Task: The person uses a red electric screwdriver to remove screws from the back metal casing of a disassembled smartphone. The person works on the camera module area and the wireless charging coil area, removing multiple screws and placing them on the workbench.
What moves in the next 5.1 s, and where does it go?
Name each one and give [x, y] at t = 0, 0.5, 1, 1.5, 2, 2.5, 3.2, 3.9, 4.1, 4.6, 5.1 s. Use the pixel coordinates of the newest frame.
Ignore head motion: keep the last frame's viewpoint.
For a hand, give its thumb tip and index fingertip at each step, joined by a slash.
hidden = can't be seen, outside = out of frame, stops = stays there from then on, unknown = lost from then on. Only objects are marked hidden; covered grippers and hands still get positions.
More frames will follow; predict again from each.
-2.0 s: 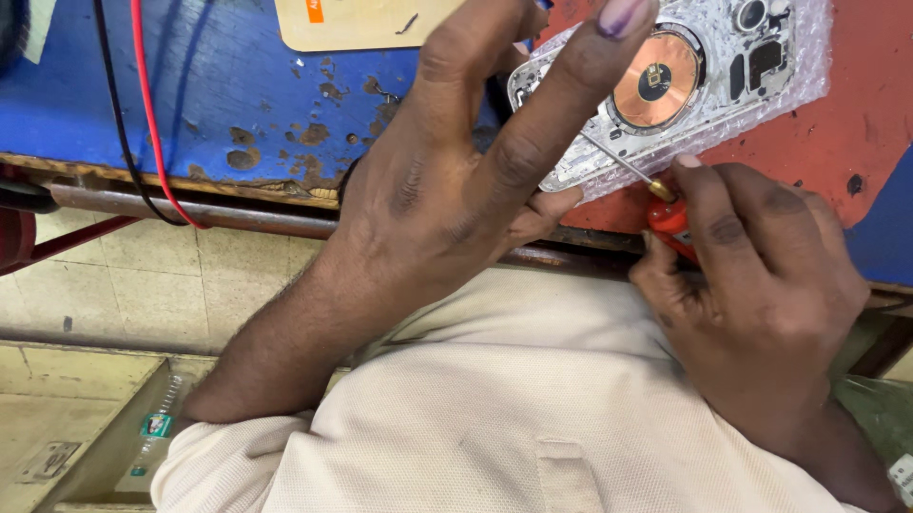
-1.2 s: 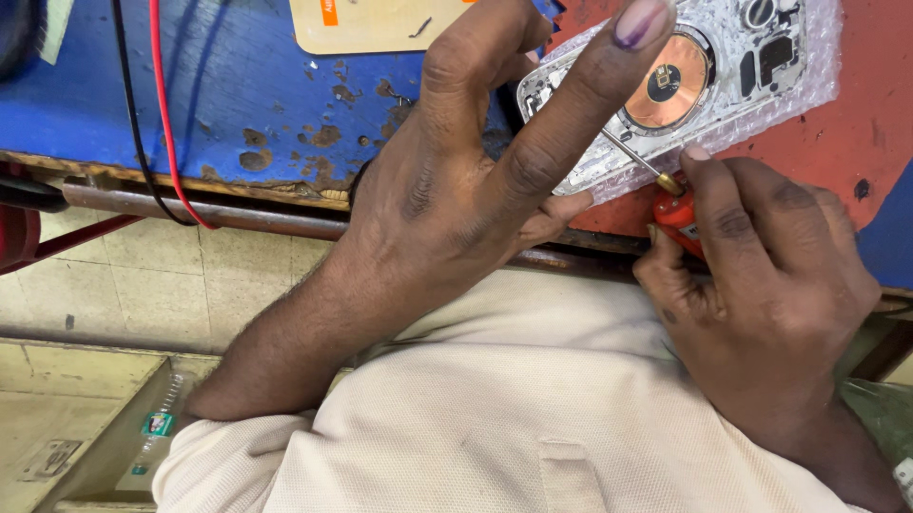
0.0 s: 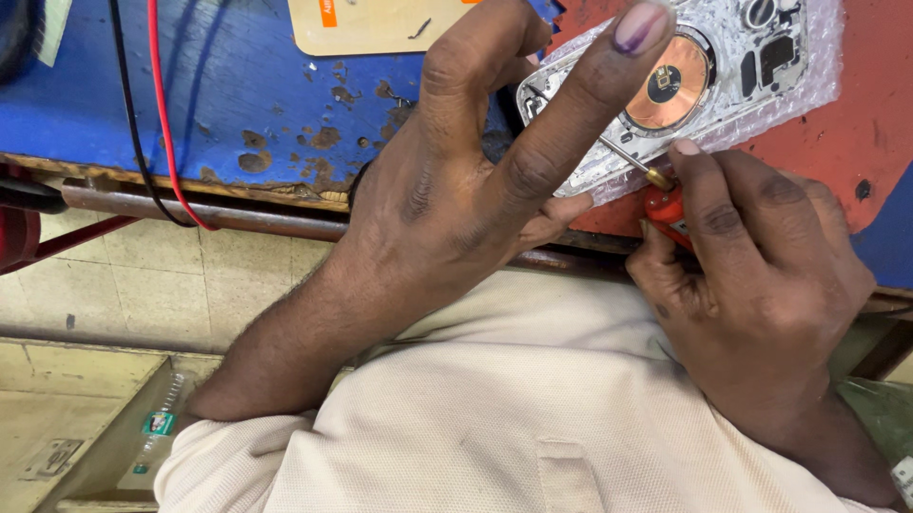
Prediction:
red electric screwdriver: [675, 222] [674, 223] [672, 229] [673, 233] [753, 252] [658, 366] [761, 344] outside outside stops
disassembled smartphone with copper coil: hidden hidden hidden hidden [678, 102] [678, 102] [678, 102] [679, 74] [696, 79] [748, 99] [804, 172]
right hand: [666, 224]/[684, 147] [663, 228]/[687, 147] [657, 233]/[680, 155] [663, 240]/[684, 163] [710, 255]/[755, 180] [619, 398]/[595, 316] [732, 360]/[740, 297] [838, 148]/[911, 104] [744, 137]/[798, 84] [770, 134]/[906, 52] [851, 108]/outside

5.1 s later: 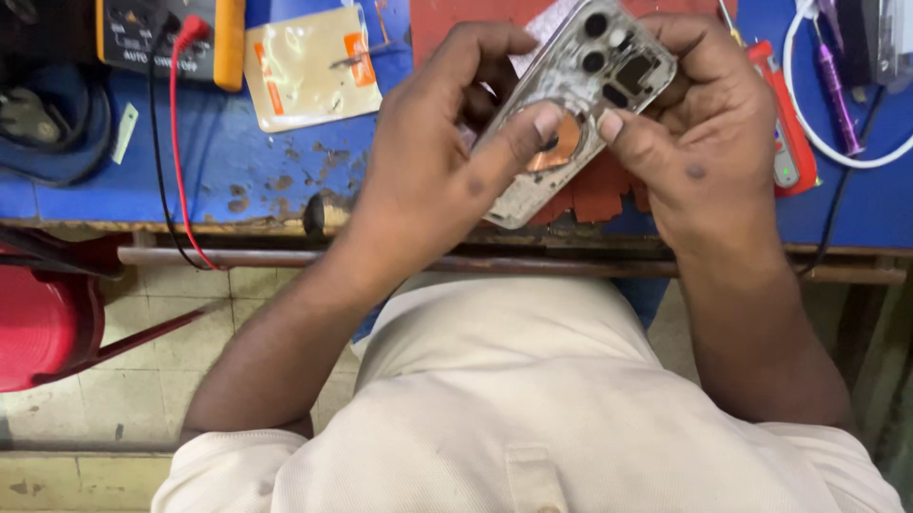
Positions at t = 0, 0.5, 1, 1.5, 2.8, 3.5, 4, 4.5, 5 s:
disassembled smartphone with copper coil: [553, 140] [560, 125] [556, 130] [551, 129] [546, 127] [536, 126] stops
left hand: [557, 116]/[527, 56] [560, 85]/[536, 120] [552, 94]/[536, 128] [547, 93]/[532, 127] [539, 104]/[539, 116] [514, 97]/[512, 116] [521, 109]/[524, 124] stops
right hand: [601, 109]/[629, 33] [587, 98]/[618, 13] [584, 100]/[614, 25] [585, 100]/[609, 22] [579, 91]/[609, 18] [574, 87]/[597, 13] [564, 89]/[593, 11] [561, 85]/[592, 6] [556, 88]/[588, 26]

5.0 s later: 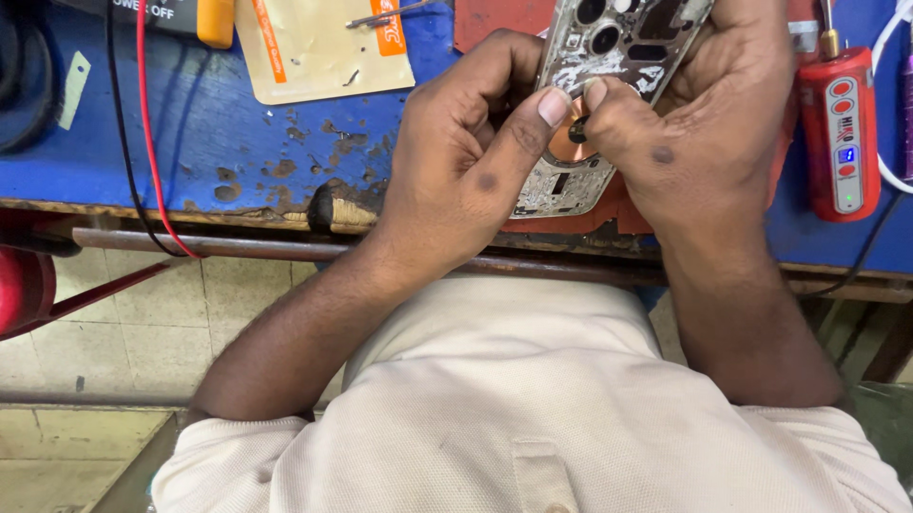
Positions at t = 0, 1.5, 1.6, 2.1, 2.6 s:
disassembled smartphone with copper coil: [578, 131] [586, 111] [585, 108] [583, 87] [595, 89]
left hand: [560, 99]/[559, 114] [561, 99]/[554, 101] [564, 88]/[556, 96] [560, 95]/[549, 76] [555, 71]/[543, 96]
right hand: [598, 74]/[648, 2] [614, 58]/outside [623, 61]/outside [618, 100]/[635, 20] [653, 79]/[657, 2]

